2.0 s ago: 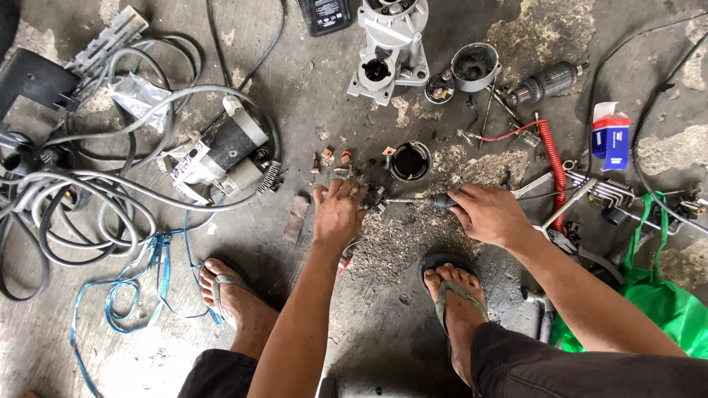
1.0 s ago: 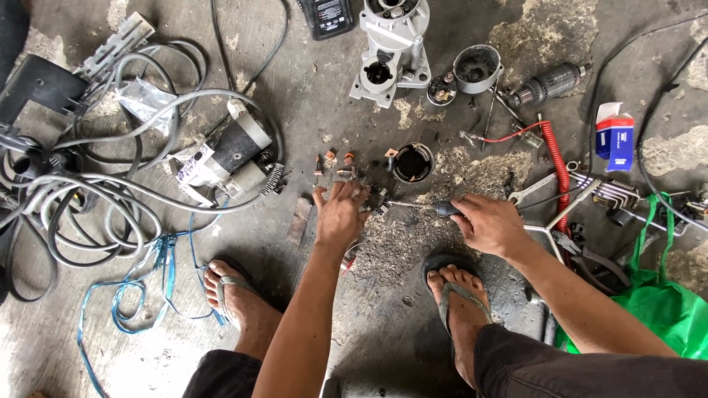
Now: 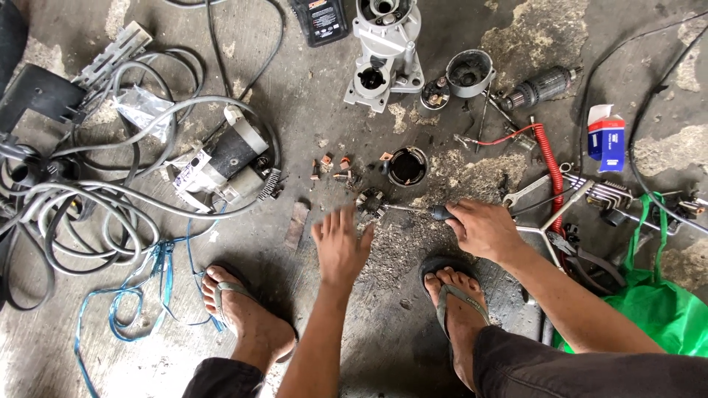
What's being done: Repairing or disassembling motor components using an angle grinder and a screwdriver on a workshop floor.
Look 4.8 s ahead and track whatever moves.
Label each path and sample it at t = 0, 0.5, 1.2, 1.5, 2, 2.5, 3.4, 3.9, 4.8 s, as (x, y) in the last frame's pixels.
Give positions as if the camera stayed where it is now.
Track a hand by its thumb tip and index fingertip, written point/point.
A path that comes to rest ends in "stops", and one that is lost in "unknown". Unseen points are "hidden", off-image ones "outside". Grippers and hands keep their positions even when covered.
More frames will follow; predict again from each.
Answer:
red and blue solder spool: hidden hidden (344, 231) (345, 229) (347, 229) (307, 222) (304, 216) stops
left hand: (374, 225)/(356, 207) (368, 230)/(370, 230) (387, 226)/(383, 230) (386, 225)/(383, 230) (386, 225)/(383, 227) (364, 222)/(359, 199) stops

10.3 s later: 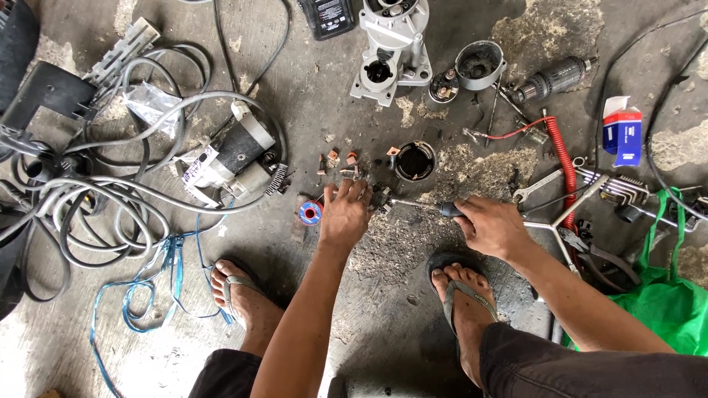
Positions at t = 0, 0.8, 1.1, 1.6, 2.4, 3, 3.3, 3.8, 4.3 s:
left hand: (370, 214)/(370, 192) (370, 214)/(369, 191) (370, 214)/(369, 192) (370, 214)/(369, 191) (369, 213)/(369, 191) (368, 214)/(372, 192) (368, 211)/(372, 188) (364, 194)/(375, 185) (366, 193)/(376, 184)
right hand: (463, 219)/(458, 202) (464, 220)/(458, 203) (463, 222)/(457, 204) (462, 220)/(457, 205) (462, 215)/(456, 199) (462, 201)/(456, 187) stops

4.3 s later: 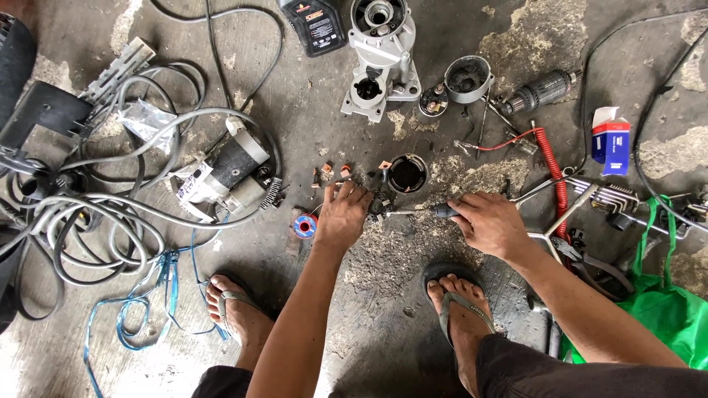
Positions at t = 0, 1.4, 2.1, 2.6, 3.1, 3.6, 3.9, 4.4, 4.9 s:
soldering iron with dark handle: (438, 210) (442, 213) (442, 212) (444, 212) (446, 213) (446, 211) (446, 210) (457, 208) (475, 212)
left hand: (360, 205)/(371, 196) (366, 217)/(370, 198) (366, 219)/(370, 198) (369, 222)/(369, 199) (370, 224)/(368, 200) (369, 223)/(369, 200) (370, 224)/(370, 200) (372, 227)/(365, 205) (386, 234)/(359, 221)
right hand: (456, 217)/(451, 204) (461, 221)/(455, 206) (460, 220)/(455, 206) (462, 220)/(456, 207) (465, 222)/(459, 207) (464, 220)/(458, 205) (466, 220)/(460, 204) (477, 216)/(472, 201) (493, 223)/(489, 210)

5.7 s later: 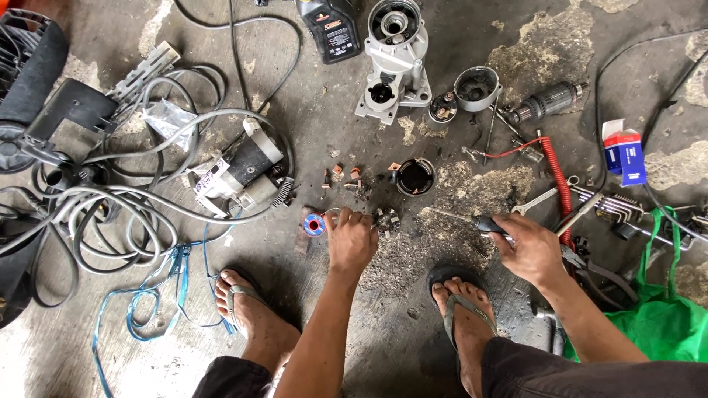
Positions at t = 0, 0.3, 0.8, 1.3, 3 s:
soldering iron with dark handle: (480, 222) (480, 223) (480, 223) (477, 226) (454, 227)
red and blue solder spool: (314, 224) (314, 224) (314, 224) (314, 224) (167, 223)
left hand: (376, 231)/(369, 225) (377, 231)/(370, 230) (377, 239)/(381, 225) (396, 228)/(388, 220) (243, 201)/(238, 204)
right hand: (497, 235)/(494, 220) (497, 235)/(493, 220) (495, 237)/(493, 221) (491, 238)/(489, 224) (470, 235)/(467, 221)

